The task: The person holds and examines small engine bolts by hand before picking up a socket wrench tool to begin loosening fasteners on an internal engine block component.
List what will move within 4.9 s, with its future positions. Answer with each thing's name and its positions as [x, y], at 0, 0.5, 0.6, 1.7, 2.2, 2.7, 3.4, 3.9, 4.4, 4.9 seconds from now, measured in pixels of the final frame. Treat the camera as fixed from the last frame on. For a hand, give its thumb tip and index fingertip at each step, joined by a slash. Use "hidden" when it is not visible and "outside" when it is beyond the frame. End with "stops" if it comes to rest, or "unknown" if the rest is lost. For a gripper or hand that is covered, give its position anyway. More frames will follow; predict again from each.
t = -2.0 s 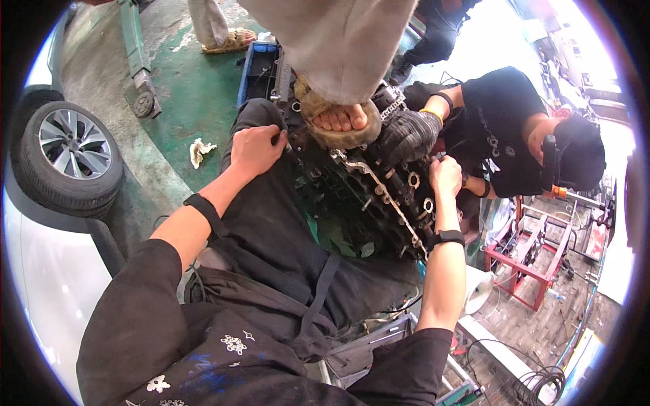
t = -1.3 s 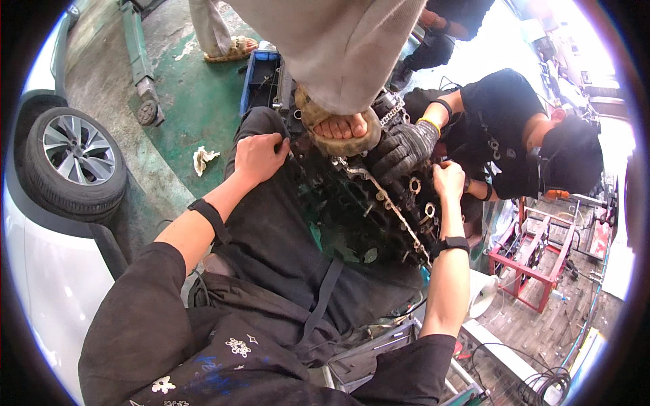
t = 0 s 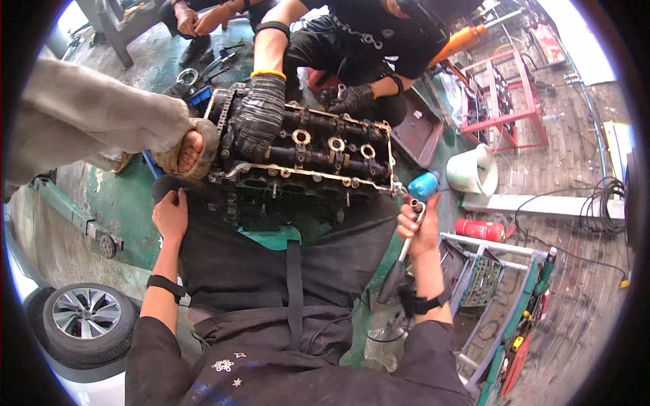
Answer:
ratchet socket wrench with black grip: [403, 250] [392, 172] [390, 165] [413, 151] [410, 148] [408, 150] [409, 150] [399, 142] [397, 145] hidden
left hand: [182, 187]/[177, 201] [182, 185]/[178, 197] [182, 183]/[179, 195] [182, 183]/[178, 194] [183, 182]/[181, 191] [184, 180]/[182, 192] [185, 180]/[181, 191] [184, 179]/[181, 190] [183, 181]/[181, 193] [189, 178]/[188, 190]
right hand: [430, 192]/[402, 200] [387, 162]/[392, 169] [384, 143]/[393, 145] [378, 120]/[391, 110] [393, 129]/[394, 117] [390, 127]/[390, 118] [395, 105]/[394, 107] [387, 120]/[391, 117] [379, 122]/[388, 119] [391, 112]/[402, 109]

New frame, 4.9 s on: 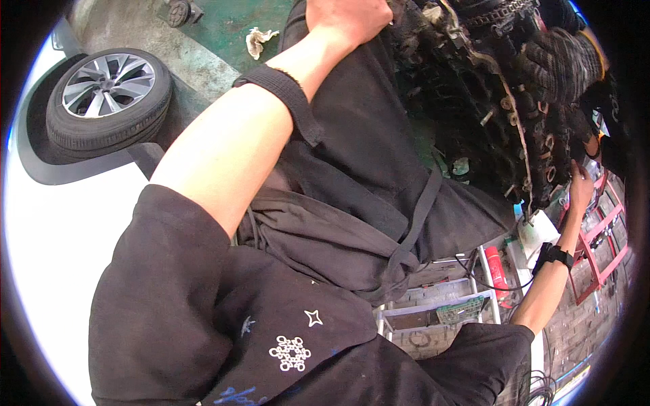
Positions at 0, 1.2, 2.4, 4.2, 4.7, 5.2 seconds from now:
ratchet socket wrench with black grip: hidden [558, 196] [511, 263] [570, 165] [572, 164] [545, 175]
left hand: outside outside outside outside/[338, 8] outside/[340, 5] outside/[343, 4]
right hand: [577, 158]/[580, 164] [582, 167]/[576, 180] [509, 264]/[511, 254] [567, 180]/[577, 163] [569, 167]/[577, 160] [570, 154]/[571, 161]

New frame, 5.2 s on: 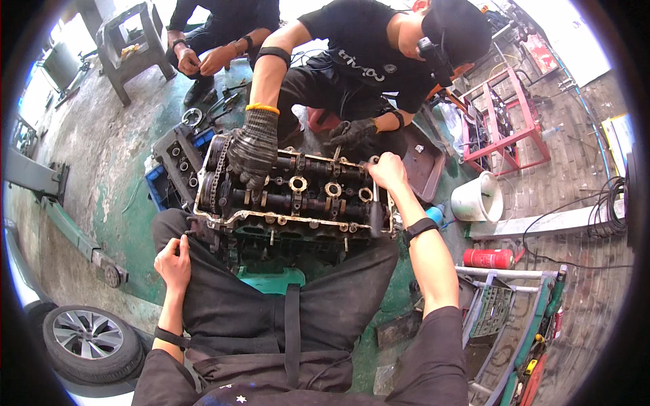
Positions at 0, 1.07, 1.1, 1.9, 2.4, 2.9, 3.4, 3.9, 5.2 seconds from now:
ratchet socket wrench with black grip: [375, 197] [385, 162] [384, 163] [369, 196] [368, 157] [355, 155] [351, 155] [351, 188] [357, 154]
right hand: [368, 163]/[379, 163] [385, 168]/[381, 152] [385, 168]/[380, 152] [369, 162]/[376, 168] [368, 163]/[363, 145] [363, 153]/[345, 145] [353, 157]/[348, 148] [339, 152]/[352, 158] [358, 162]/[351, 144]

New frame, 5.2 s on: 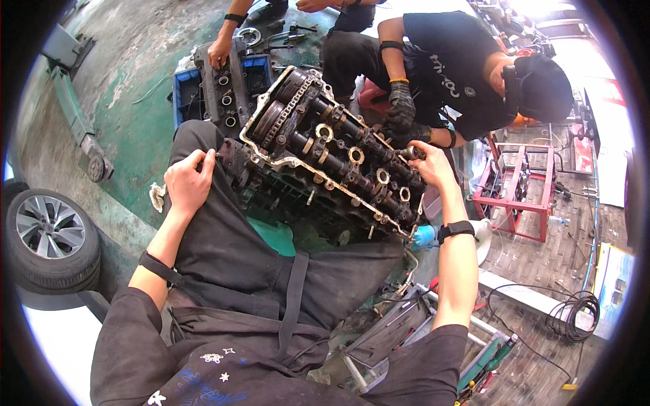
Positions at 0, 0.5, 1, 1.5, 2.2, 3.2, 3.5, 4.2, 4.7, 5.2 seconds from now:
ratchet socket wrench with black grip: [412, 153] [409, 152] [393, 185] [422, 171] [423, 188] [432, 191] [434, 193] [426, 205] hidden hidden
left hand: [213, 149]/[203, 161] [212, 150]/[202, 162] [212, 149]/[203, 160] [211, 149]/[202, 160] [215, 147]/[205, 159] [213, 152]/[203, 166] [215, 150]/[203, 165] [217, 150]/[207, 165] [229, 153]/[219, 166] [217, 151]/[206, 165]
right hand: [411, 161]/[411, 142] [413, 154]/[405, 141] [397, 148]/[406, 155] [422, 148]/[423, 141] [406, 153]/[409, 145] [401, 152]/[401, 149] [399, 151]/[401, 150] [395, 148]/[397, 150] [399, 157]/[402, 155] [394, 152]/[397, 148]

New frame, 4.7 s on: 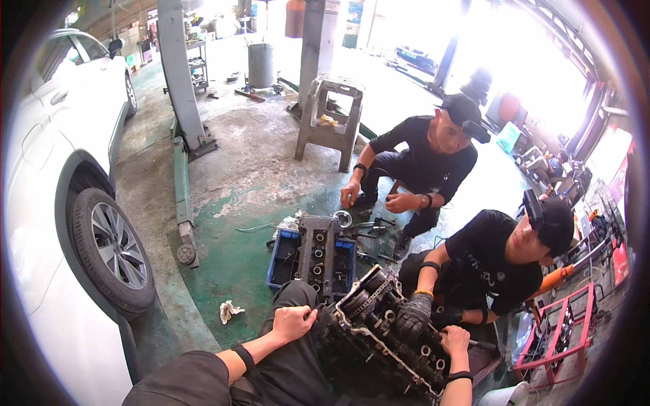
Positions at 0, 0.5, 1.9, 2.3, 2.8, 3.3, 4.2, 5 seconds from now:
left hand: [318, 310]/[306, 315] [310, 305]/[297, 311] stops

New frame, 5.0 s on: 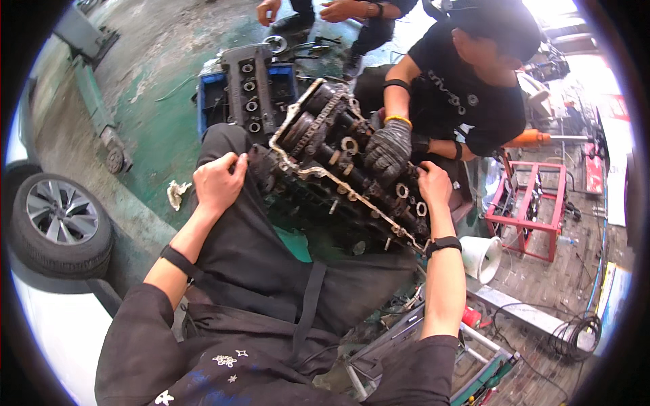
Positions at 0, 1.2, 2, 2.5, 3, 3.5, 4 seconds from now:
ratchet socket wrench with black grip: hidden hidden hidden hidden [414, 274] [367, 284] [427, 307]
small engine bolt: hidden [232, 155] [236, 152] [231, 151] [222, 172] [322, 261] [391, 238]
left hand: [246, 154]/[234, 165] [202, 123]/[248, 126] [202, 120]/[253, 124] [209, 123]/[250, 123] [234, 173]/[239, 141] [333, 269]/[349, 226] [397, 203]/[433, 173]
right hand: [422, 167]/[423, 164] [423, 167]/[427, 166] [426, 169]/[429, 168] [425, 169]/[430, 172] [457, 237]/[440, 233] [397, 263]/[379, 245] [409, 280]/[429, 266]

